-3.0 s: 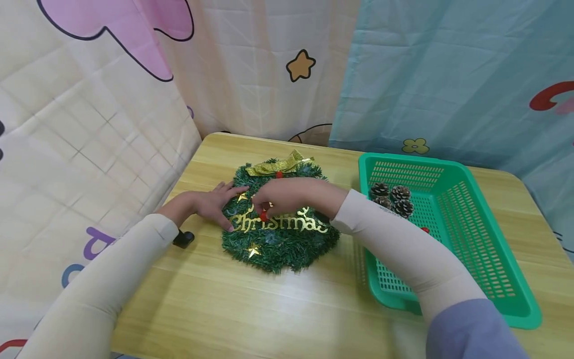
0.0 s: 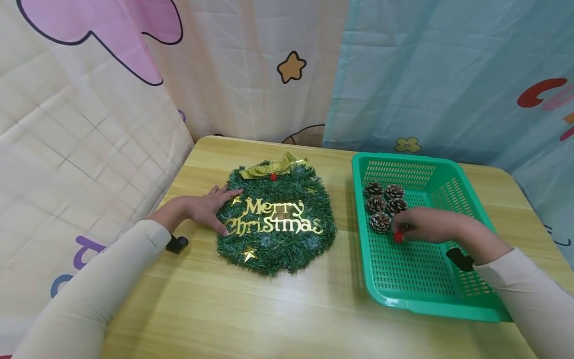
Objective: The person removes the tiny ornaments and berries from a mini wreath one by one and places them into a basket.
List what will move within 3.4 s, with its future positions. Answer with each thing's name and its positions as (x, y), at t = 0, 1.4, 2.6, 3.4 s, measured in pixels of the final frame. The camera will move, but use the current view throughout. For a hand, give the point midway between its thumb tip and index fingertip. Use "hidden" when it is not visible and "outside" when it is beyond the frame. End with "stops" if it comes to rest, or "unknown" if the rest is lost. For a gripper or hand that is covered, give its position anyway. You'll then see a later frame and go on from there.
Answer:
right hand: (400, 240) (399, 240) (358, 204) (304, 198)

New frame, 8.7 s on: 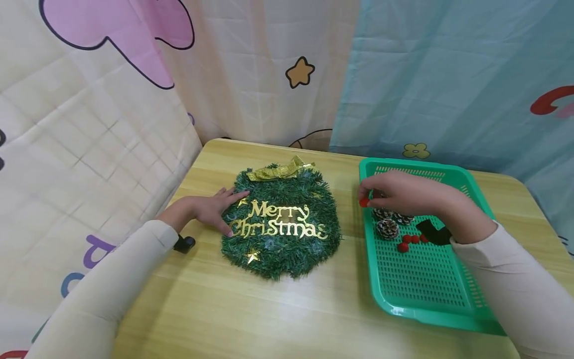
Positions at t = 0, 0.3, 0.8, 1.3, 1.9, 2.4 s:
small red berry: (364, 201) (383, 213) (406, 231) (414, 243) (414, 248) (413, 268)
right hand: (363, 207) (383, 218) (406, 235) (416, 247) (417, 252) (418, 253)

